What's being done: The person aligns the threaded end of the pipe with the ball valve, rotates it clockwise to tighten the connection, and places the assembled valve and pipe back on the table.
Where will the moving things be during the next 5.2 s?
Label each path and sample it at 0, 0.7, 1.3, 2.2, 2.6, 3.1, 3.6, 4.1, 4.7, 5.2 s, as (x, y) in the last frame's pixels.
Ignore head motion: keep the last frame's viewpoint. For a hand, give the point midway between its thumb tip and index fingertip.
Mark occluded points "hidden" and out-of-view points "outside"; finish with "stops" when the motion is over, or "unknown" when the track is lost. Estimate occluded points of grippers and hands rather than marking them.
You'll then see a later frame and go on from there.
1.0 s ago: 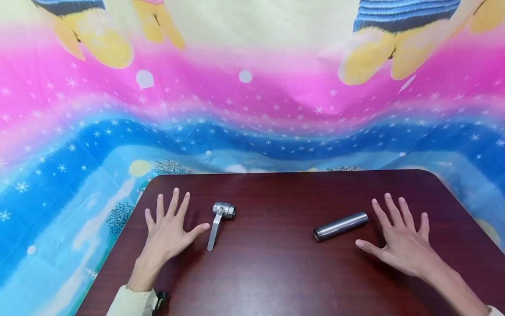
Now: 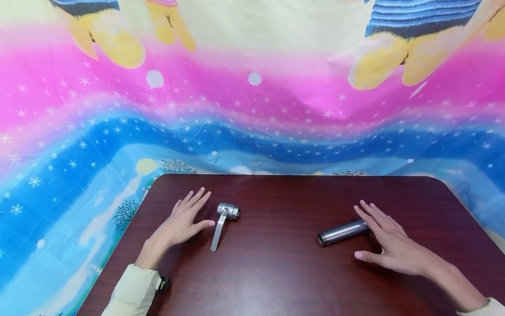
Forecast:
steel ball valve with lever handle: (227, 212) (227, 212) (227, 213) (226, 217) (226, 216) (230, 211) (239, 213) (251, 217) (262, 214) (267, 212)
short threaded steel pipe: (346, 232) (346, 232) (345, 231) (345, 234) (344, 231) (343, 225) (335, 224) (327, 222) (318, 218) (314, 214)
left hand: (213, 208) (221, 206) (227, 208) (230, 214) (228, 212) (231, 209) (241, 212) (252, 215) (263, 211) (268, 209)
right hand: (359, 230) (349, 231) (349, 232) (350, 234) (350, 231) (348, 226) (340, 224) (332, 223) (324, 217) (320, 213)

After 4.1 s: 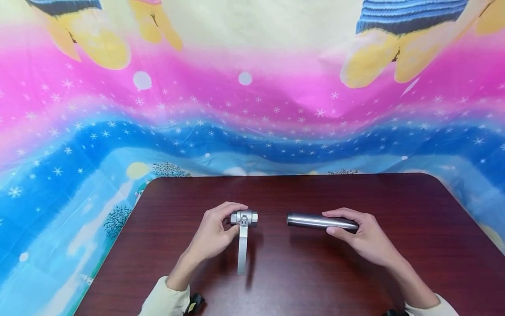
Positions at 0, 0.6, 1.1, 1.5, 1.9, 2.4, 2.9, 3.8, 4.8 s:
steel ball valve with lever handle: (245, 219) (256, 217) (261, 214) (260, 213) (259, 212) (257, 211) stops
short threaded steel pipe: (323, 223) (313, 219) (309, 215) (308, 213) (307, 212) stops
left hand: (246, 218) (257, 214) (262, 211) (262, 210) (262, 209) (259, 207) stops
right hand: (328, 223) (319, 218) (315, 214) (313, 211) (313, 208) (310, 212) (310, 211) (310, 211) (311, 207)

